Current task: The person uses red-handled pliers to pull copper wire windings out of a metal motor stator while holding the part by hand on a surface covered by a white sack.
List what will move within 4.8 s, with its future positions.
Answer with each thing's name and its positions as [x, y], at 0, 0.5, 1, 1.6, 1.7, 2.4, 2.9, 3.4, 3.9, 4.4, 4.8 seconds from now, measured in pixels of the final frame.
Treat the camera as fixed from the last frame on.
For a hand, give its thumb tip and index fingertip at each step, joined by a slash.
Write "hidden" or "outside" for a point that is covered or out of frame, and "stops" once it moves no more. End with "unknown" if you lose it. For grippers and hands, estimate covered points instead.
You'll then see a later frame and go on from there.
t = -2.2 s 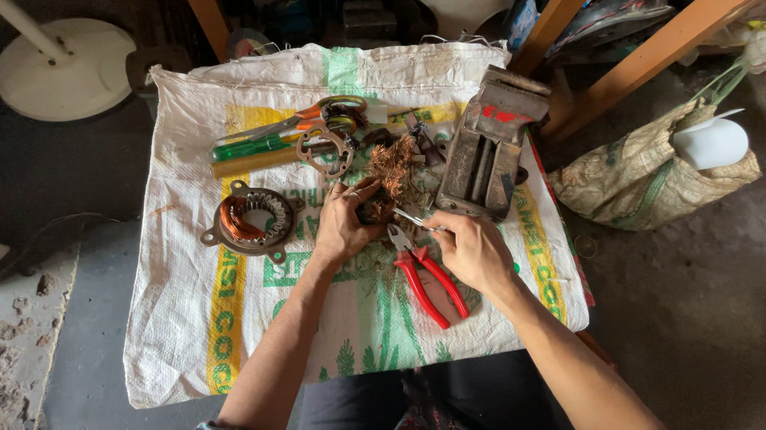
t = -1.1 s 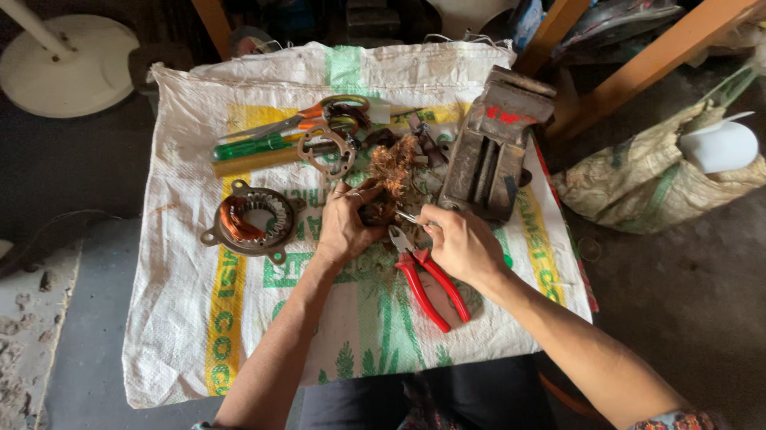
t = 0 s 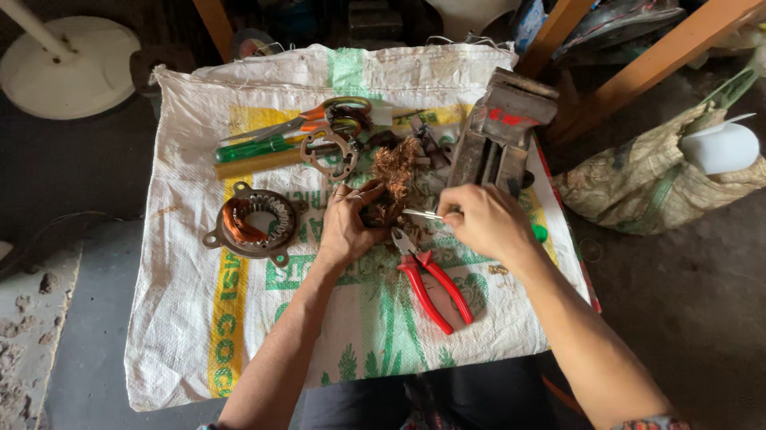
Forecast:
small motor stator with frayed copper windings: [378, 208] [378, 209] [377, 210] [381, 201] [384, 207] [390, 203] [382, 201] [361, 195] [364, 196] [366, 198] [373, 205]
green-handled screwdriver: [473, 223] [466, 218] [450, 232] [444, 228] [444, 232] [444, 239] [454, 223] [449, 224] [451, 225] [445, 230] [437, 234]
left hand: [393, 227]/[382, 185] [392, 233]/[380, 184] [388, 235]/[381, 187] [352, 175]/[373, 166] [366, 165]/[365, 177] [371, 166]/[382, 169] [381, 170]/[377, 172] [348, 162]/[357, 172] [349, 163]/[357, 171] [354, 168]/[349, 183] [361, 173]/[367, 179]
right hand: [447, 217]/[441, 214] [453, 211]/[440, 216] [426, 219]/[420, 218] [418, 218]/[423, 225] [421, 222]/[426, 225] [415, 226]/[431, 250] [415, 213]/[433, 223] [426, 218]/[433, 219] [423, 218]/[437, 222] [415, 222]/[429, 230] [407, 231]/[417, 247]

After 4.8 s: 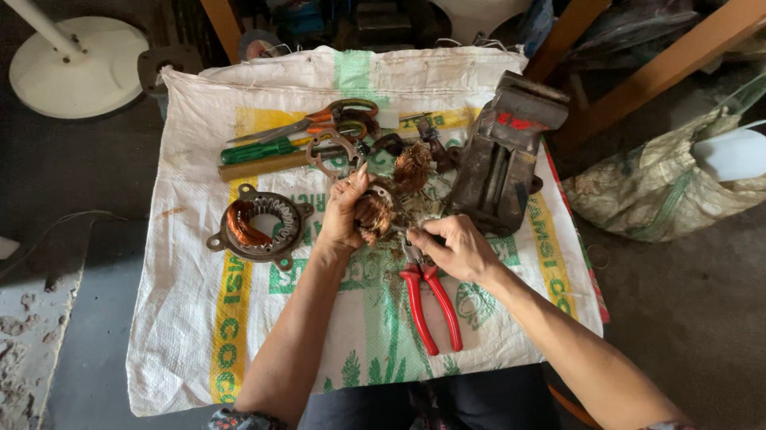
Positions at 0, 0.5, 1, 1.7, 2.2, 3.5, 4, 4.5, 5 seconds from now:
small motor stator with frayed copper windings: [375, 209] [389, 226] [378, 201] [376, 198] [374, 201] [377, 203] [379, 203] [379, 207] [373, 202]
green-handled screwdriver: [439, 239] [448, 249] [456, 228] [457, 246] stops
red-handled pliers: [426, 293] [426, 293] [426, 293] [421, 281] [441, 254] [442, 240] [435, 248] [433, 255] [426, 248]
left hand: [363, 177]/[369, 183] [384, 192]/[391, 201] [359, 170]/[372, 173] [358, 167]/[374, 169] [359, 170]/[372, 175] [365, 168]/[373, 179] [366, 170]/[372, 178] [370, 172]/[368, 186] [361, 166]/[361, 183]
right hand: [409, 236]/[418, 252] [416, 251]/[421, 260] [447, 224]/[458, 235] [406, 305]/[433, 267] [450, 282]/[452, 267] [455, 264]/[461, 252] [447, 269]/[449, 264] [445, 275]/[452, 264] [432, 261]/[437, 254]

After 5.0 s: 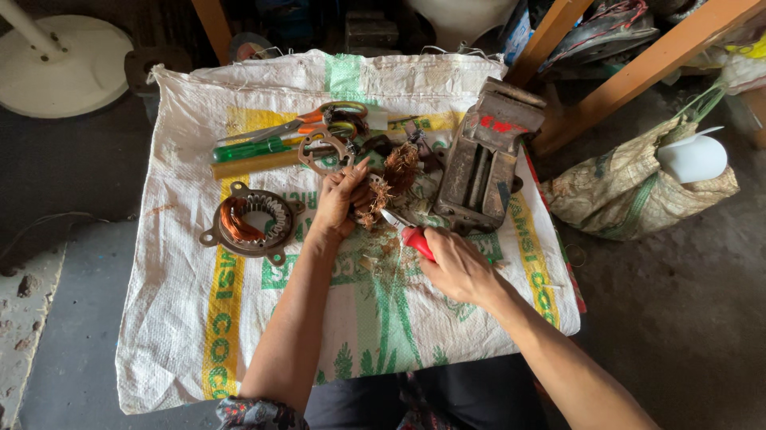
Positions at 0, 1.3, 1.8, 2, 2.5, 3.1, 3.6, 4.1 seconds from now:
small motor stator with frayed copper windings: [370, 199] [378, 200] [383, 207] [384, 210] [375, 202] stops
left hand: [359, 165]/[358, 181] [380, 169]/[377, 184] [387, 174]/[374, 191] [387, 183]/[393, 187] [375, 172]/[376, 185] stops
right hand: [427, 257]/[431, 249] [395, 272]/[417, 245] [404, 273]/[421, 265] [410, 271]/[419, 262] [434, 268]/[440, 268] [436, 266]/[437, 266] [440, 265]/[450, 266] [438, 263]/[445, 261]

